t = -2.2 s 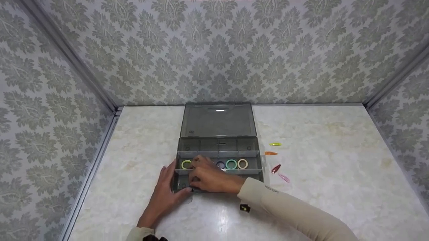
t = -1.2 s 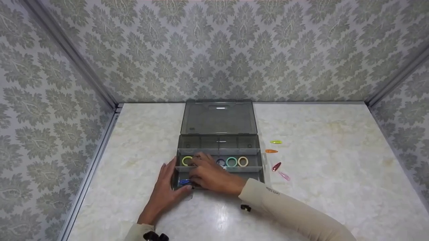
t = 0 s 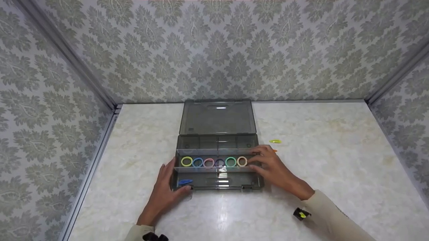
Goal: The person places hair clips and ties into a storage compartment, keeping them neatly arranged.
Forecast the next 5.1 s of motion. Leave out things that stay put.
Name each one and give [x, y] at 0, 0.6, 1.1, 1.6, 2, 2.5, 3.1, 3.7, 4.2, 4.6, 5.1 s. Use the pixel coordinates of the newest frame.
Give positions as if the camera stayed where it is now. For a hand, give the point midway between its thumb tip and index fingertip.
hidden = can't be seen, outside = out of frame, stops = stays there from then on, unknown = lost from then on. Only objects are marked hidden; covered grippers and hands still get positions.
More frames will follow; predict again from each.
pink hair clip: [283, 175] [283, 175] [283, 175] [283, 175] [282, 174] [284, 173] [269, 159] [245, 155] [231, 158] [220, 162] [210, 170]
right hand: [245, 164] [270, 162] [282, 167] [279, 173] [279, 173] [279, 171] [263, 157] [242, 154] [227, 157] [217, 161] [207, 168]

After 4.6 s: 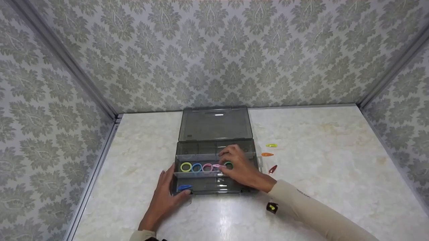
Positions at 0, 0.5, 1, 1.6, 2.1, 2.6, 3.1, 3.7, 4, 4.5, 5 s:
pink hair clip: [218, 166] [209, 174] [202, 179] [197, 183] [193, 183] [191, 183] [195, 182] stops
right hand: [215, 165] [205, 172] [198, 177] [192, 180] [189, 178] [189, 178] [202, 173] [230, 153] [246, 150] [273, 152] [278, 162]

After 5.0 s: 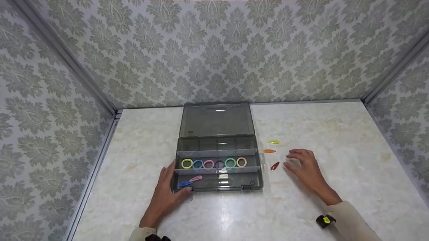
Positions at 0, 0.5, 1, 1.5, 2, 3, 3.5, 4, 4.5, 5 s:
red hair clip: [275, 166] [275, 166] [275, 166] [274, 166] [274, 163] [261, 153] [245, 156] [231, 162] [219, 166] [211, 172]
right hand: [281, 159] [274, 164] [273, 164] [271, 164] [273, 163] [260, 154] [245, 157] [232, 161] [219, 165] [211, 169]

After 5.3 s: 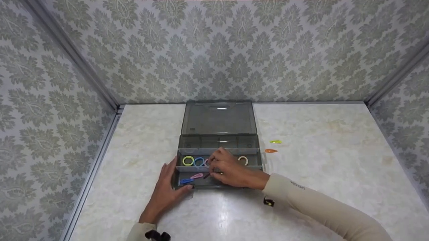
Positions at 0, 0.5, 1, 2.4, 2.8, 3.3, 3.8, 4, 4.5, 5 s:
red hair clip: [207, 175] [202, 180] stops
right hand: [207, 172] [200, 175] [196, 177] [226, 160] [236, 157] [253, 150] [264, 147] stops

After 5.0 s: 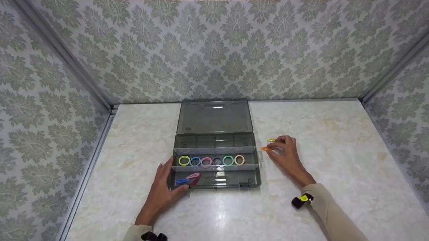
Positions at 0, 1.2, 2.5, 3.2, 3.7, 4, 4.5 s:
orange hair clip: [267, 149] [264, 146] [236, 159] [219, 173] stops
right hand: [263, 148] [261, 146] [233, 160] [217, 172] [212, 174] [212, 175] [220, 171]

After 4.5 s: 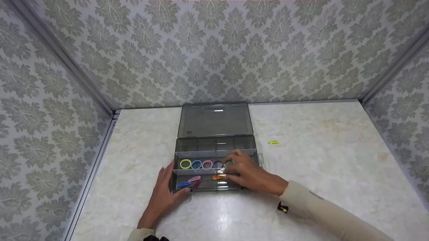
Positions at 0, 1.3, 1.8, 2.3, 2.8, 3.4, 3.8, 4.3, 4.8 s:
yellow hair clip: [273, 143] hidden [273, 142] [273, 142] [272, 143] [269, 145] [262, 149] [262, 153] [268, 158]
right hand: [221, 174] [266, 144] [269, 140] [270, 140] [269, 141] [266, 144] [260, 149] [261, 150] [263, 153]

